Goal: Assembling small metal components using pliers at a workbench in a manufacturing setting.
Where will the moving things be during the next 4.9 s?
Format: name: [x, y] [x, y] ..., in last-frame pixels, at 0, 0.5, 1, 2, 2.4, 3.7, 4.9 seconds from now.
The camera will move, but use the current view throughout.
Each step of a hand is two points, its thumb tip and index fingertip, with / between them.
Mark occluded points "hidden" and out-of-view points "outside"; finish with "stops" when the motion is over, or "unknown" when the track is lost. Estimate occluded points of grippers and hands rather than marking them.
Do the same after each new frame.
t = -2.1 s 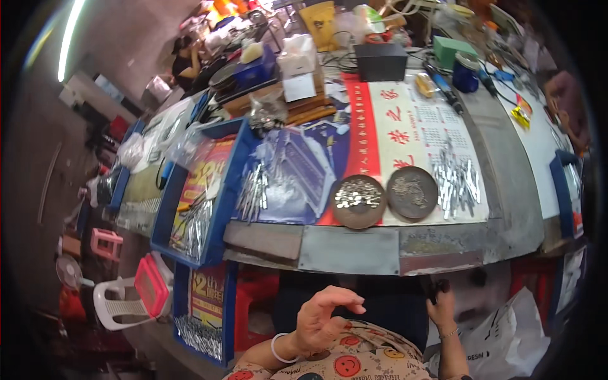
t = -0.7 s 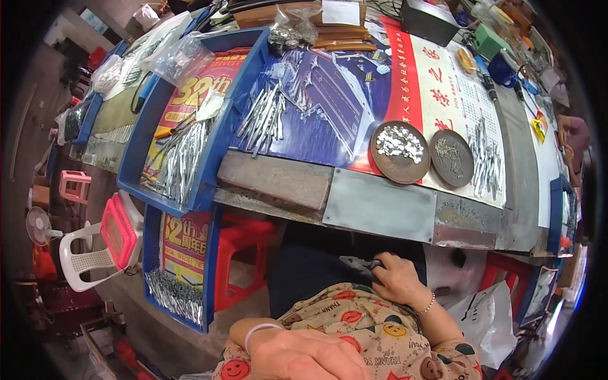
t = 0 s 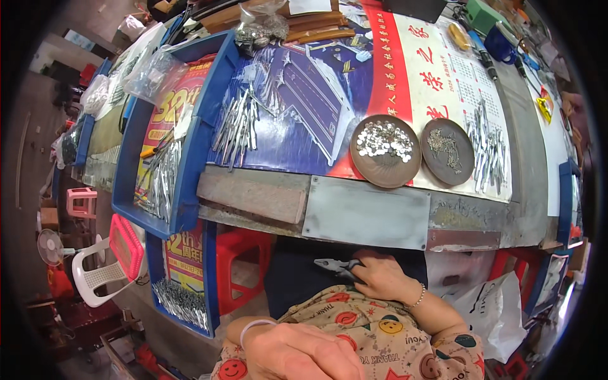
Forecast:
dark metal pliers: [342, 268] [341, 266] [343, 262] [356, 262] [351, 264] [360, 261] [400, 263]
left hand: outside outside outside [254, 342]/[256, 330] outside [257, 287]/[312, 280] [369, 240]/[375, 230]
right hand: [357, 284]/[358, 274] [357, 283]/[358, 273] [359, 282]/[360, 271] [358, 273]/[363, 266] [354, 275]/[360, 269] [363, 271]/[366, 266] [394, 265]/[402, 261]

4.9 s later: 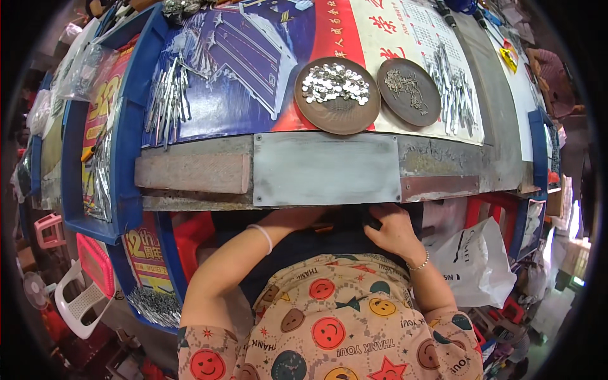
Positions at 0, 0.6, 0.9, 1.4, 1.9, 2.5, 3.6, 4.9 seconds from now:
dark metal pliers: [371, 221] [367, 225] [371, 226] [377, 236] [362, 239] [377, 235] hidden [358, 207]
left hand: [333, 202]/[338, 190] [337, 206]/[340, 196] [321, 203]/[323, 192] [330, 267]/[333, 258] [350, 257]/[352, 254] [393, 247]/[396, 240] [431, 257]/[451, 238] unknown
right hand: [366, 225]/[373, 219] [363, 226]/[370, 220] [369, 229]/[374, 221] [379, 259]/[387, 249] [359, 269]/[363, 247] [396, 216]/[380, 220] [440, 185]/[441, 177] [331, 249]/[333, 205]

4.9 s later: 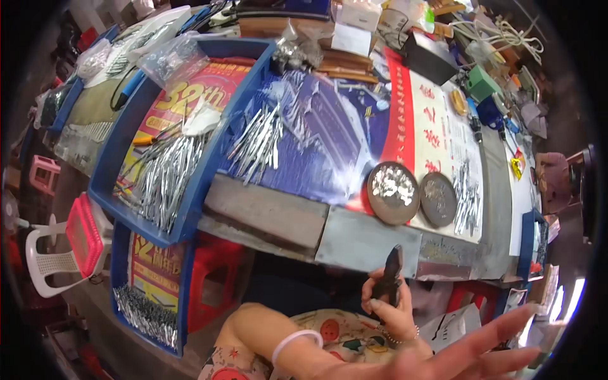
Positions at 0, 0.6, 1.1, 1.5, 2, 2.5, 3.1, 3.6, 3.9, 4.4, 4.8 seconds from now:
dark metal pliers: [389, 277] [389, 303] [394, 302] [393, 300] [371, 302] [390, 288] [366, 255] [369, 264] [381, 264] [362, 304] [340, 298]
thin silver metal strip: hidden hidden hidden [318, 166] [323, 148] [304, 215] [325, 240] [324, 242] [310, 239] [318, 308] [330, 306]
left hand: [429, 334]/[502, 321] [362, 266]/[384, 245] [287, 142]/[290, 138] [311, 181]/[314, 173] [317, 149]/[314, 133] [306, 214]/[305, 202] [324, 243]/[328, 234] [322, 244]/[324, 235] [307, 248]/[313, 236] [306, 288]/[321, 275] [317, 283]/[326, 267]
right hand: [364, 305]/[370, 273] [371, 328]/[359, 294] [381, 322]/[373, 300] [382, 321]/[374, 299] [362, 326]/[367, 290] [365, 317]/[369, 308] [363, 288]/[380, 275] [375, 287]/[379, 265] [379, 297]/[387, 280] [360, 340]/[365, 315] [333, 331]/[337, 315]

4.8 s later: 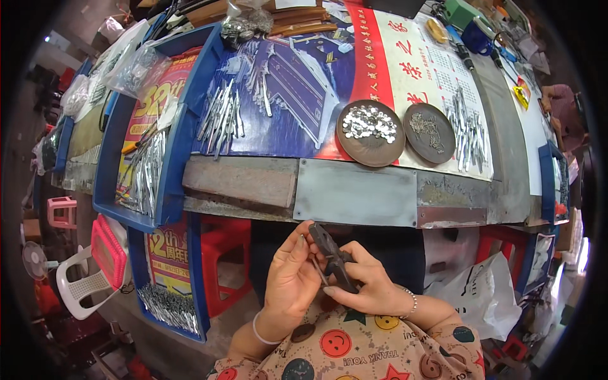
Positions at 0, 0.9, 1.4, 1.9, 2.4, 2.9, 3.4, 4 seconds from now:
dark metal pliers: [333, 256] [347, 256] [348, 270] [347, 264] [346, 263] [347, 267] [341, 265] [344, 271]
thin silver metal strip: [316, 265] [306, 252] [303, 252] [308, 250] [308, 248] [311, 249] [303, 245] [309, 250]
left hand: [298, 240]/[307, 222] [298, 255]/[311, 237] [299, 256]/[304, 252] [303, 255]/[305, 256] [303, 252]/[305, 254] [306, 254]/[306, 256] [300, 249]/[301, 251] [304, 255]/[303, 257]
right hand: [329, 294]/[333, 276] [342, 284]/[348, 269] [363, 301]/[365, 277] [372, 295]/[370, 272] [374, 290]/[370, 269] [377, 287]/[377, 275] [365, 292]/[365, 272] [369, 293]/[373, 280]

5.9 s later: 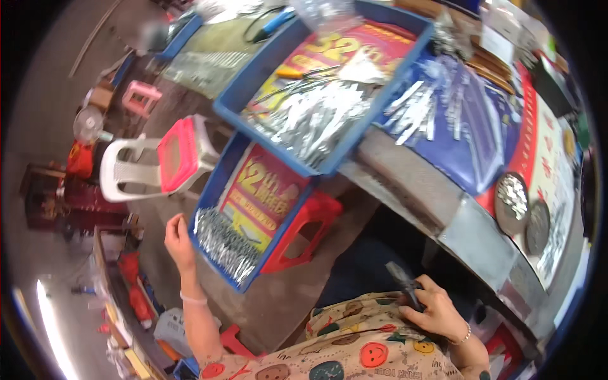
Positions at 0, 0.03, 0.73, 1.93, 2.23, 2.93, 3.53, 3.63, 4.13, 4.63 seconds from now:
dark metal pliers: [406, 284] [403, 284] [417, 310] [433, 292] [434, 296] [482, 273] [478, 238] [502, 273] [456, 274] [450, 284]
thin silver metal strip: [452, 110] [452, 110] [452, 110] [455, 95] [468, 103] [470, 203] [456, 204] [462, 216] [441, 228] [443, 255]
left hand: [181, 220]/[183, 216] [188, 222]/[190, 218] [374, 225]/[369, 207] [452, 111]/[451, 102] [460, 115]/[461, 105] [461, 207]/[467, 201] [456, 217]/[458, 211] [455, 219]/[458, 211] [432, 227]/[434, 229] [433, 255]/[434, 256]
right hand: [405, 313]/[411, 304] [403, 313]/[408, 304] [416, 334]/[412, 323] [426, 317]/[423, 308] [426, 321]/[423, 310] [461, 294]/[472, 288] [476, 277]/[489, 263] [481, 279]/[494, 266] [454, 306]/[467, 291] [446, 319]/[460, 303]

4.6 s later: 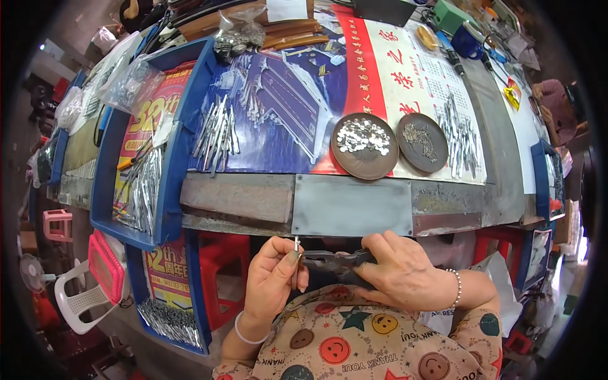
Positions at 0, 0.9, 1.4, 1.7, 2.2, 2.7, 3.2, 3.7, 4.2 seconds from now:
dark metal pliers: [342, 261] [343, 266] [340, 264] [340, 263] [343, 274] [311, 281] [309, 288] [352, 277] [340, 274]
thin silver metal strip: [297, 248] [297, 246] [301, 251] [305, 249] [264, 248] [151, 317] hidden hidden hidden
left hand: [290, 252]/[296, 251] [295, 248]/[297, 248] [294, 253]/[298, 252] [297, 251]/[301, 251] [236, 267]/[237, 267] [142, 317]/[142, 317] [139, 302]/[141, 298] [217, 140]/[219, 126] [200, 126]/[199, 118]
right hand: [363, 293]/[366, 272] [363, 306]/[356, 281] [359, 292]/[362, 272] [364, 290]/[368, 276] [357, 310]/[344, 292] [325, 306]/[335, 292] [329, 313]/[333, 297] [359, 302]/[363, 291] [354, 297]/[355, 286]

